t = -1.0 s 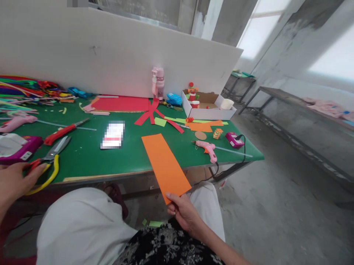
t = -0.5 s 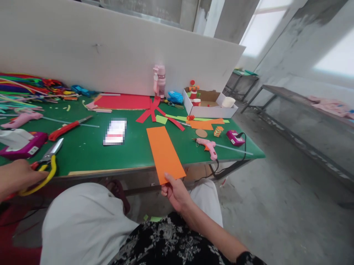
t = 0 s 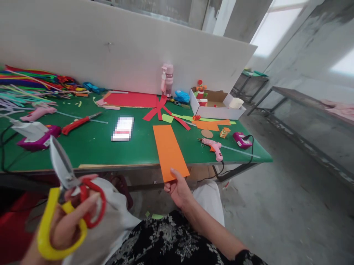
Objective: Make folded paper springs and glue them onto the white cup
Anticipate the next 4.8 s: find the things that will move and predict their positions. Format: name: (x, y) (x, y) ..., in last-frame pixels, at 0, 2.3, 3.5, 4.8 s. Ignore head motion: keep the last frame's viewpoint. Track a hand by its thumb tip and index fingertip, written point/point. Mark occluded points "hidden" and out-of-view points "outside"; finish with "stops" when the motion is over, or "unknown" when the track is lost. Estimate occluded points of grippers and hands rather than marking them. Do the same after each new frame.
red and yellow scissors: hidden (135, 219) (137, 213) (142, 210)
orange paper strip: (170, 152) (159, 148) (158, 150) (158, 151)
right hand: (169, 167)/(170, 171) (149, 163)/(153, 165) (148, 169)/(151, 176) (149, 176)/(153, 183)

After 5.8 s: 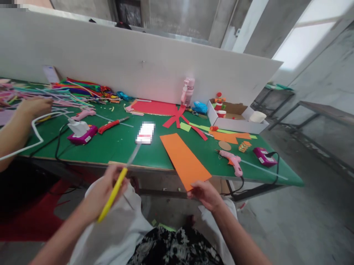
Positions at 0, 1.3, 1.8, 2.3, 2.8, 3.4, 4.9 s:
red and yellow scissors: (122, 179) (102, 147) stops
red utility knife: (111, 124) (111, 124) (111, 124) (118, 117) (132, 153) (131, 153) (137, 150)
orange paper strip: (184, 160) (180, 152) (183, 152) stops
left hand: (130, 183)/(126, 171) (156, 168)/(153, 153) unknown
right hand: (190, 183)/(189, 181) (185, 170)/(187, 157) (168, 158)/(164, 150) (168, 158)/(167, 150) (165, 152)/(166, 144) (163, 155)/(166, 144) (160, 151)/(157, 144)

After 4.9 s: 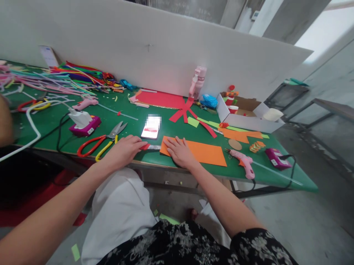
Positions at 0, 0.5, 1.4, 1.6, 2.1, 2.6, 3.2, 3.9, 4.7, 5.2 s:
red utility knife: (144, 147) (144, 149) (145, 152) (145, 153) (149, 152) (152, 154) (155, 155) (162, 157) (165, 158) (167, 159)
left hand: (138, 147)/(146, 145) (140, 147)/(149, 148) (137, 150)/(149, 150) (137, 151)/(149, 150) (137, 152)/(150, 150) (140, 153)/(153, 151) (143, 154)/(155, 152) (148, 155)/(160, 153) (155, 157)/(158, 159) (156, 157)/(160, 160)
right hand: (167, 148)/(163, 140) (168, 148)/(163, 142) (166, 150)/(160, 145) (166, 149)/(160, 145) (167, 149)/(160, 144) (178, 152)/(169, 148) stops

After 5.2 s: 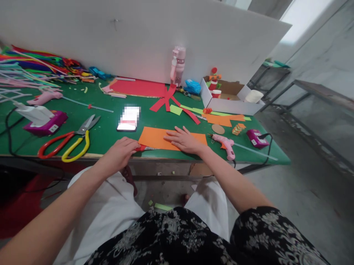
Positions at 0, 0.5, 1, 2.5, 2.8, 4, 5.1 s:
red utility knife: (141, 149) (142, 148) (147, 148) (153, 150) (151, 150) (158, 152) (165, 154)
orange paper strip: (173, 140) (173, 140) (173, 140) (169, 141) (168, 141) (165, 141) (165, 140)
left hand: (135, 149)/(141, 151) (137, 149)/(144, 151) (141, 150)/(148, 151) (147, 150)/(153, 152) (145, 151)/(150, 152) (152, 152)/(158, 154) (159, 154)/(164, 156)
right hand: (171, 140)/(163, 136) (171, 142)/(163, 138) (171, 142)/(162, 138) (166, 143)/(158, 139) (174, 142)/(166, 138) (178, 146)/(169, 141) (178, 146)/(169, 141)

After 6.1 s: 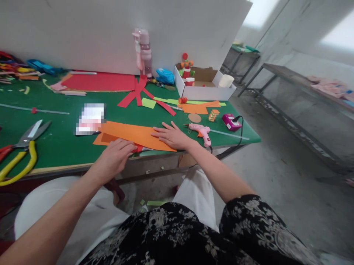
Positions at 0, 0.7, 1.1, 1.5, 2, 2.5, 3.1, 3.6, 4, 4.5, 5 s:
red utility knife: (138, 149) (143, 148) (146, 149) (149, 152) (23, 108) (19, 115) stops
orange paper strip: (138, 135) (135, 133) (135, 133) (135, 132) (139, 135) (139, 134) (146, 136) (145, 134) (145, 134) (146, 136) (134, 129)
smartphone: (91, 119) (91, 119) (91, 119) (91, 119) (91, 119) (91, 119) (91, 119) (94, 115) (86, 108) (82, 110) (82, 110)
left hand: (130, 150)/(137, 152) (134, 149)/(141, 152) (137, 151)/(144, 153) (140, 155)/(146, 157) (22, 106)/(30, 109) (62, 112)/(70, 106) (115, 141)/(118, 134) (105, 119)/(88, 105) (98, 110)/(81, 98) (121, 135)/(117, 131) (90, 125)/(94, 125)

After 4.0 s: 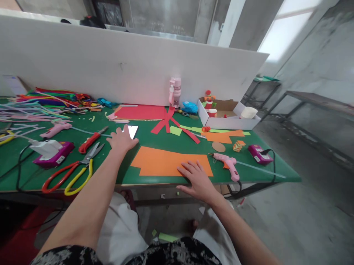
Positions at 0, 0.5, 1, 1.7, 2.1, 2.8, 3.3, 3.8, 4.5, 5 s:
orange paper strip: (171, 161) (171, 163) (166, 158) (160, 180) (160, 176) (142, 168) (131, 172) (136, 164) (158, 176) (160, 169)
orange paper strip: hidden hidden hidden (168, 161) (168, 161) (174, 164) (183, 121) stops
left hand: (137, 138)/(126, 128) (151, 160)/(148, 155) (137, 154)/(139, 155) (119, 184)/(128, 183) (121, 183)/(127, 180) (101, 181)/(102, 178) (94, 185)/(92, 178) (106, 181)/(107, 177) (117, 186)/(128, 186) (126, 180)/(129, 178)
right hand: (176, 187)/(176, 169) (191, 167)/(191, 156) (188, 159)/(185, 154) (196, 187)/(189, 185) (195, 180)/(190, 181) (181, 169)/(183, 158) (187, 125)/(188, 125) (175, 132)/(177, 118) (186, 175)/(180, 176) (191, 167)/(188, 167)

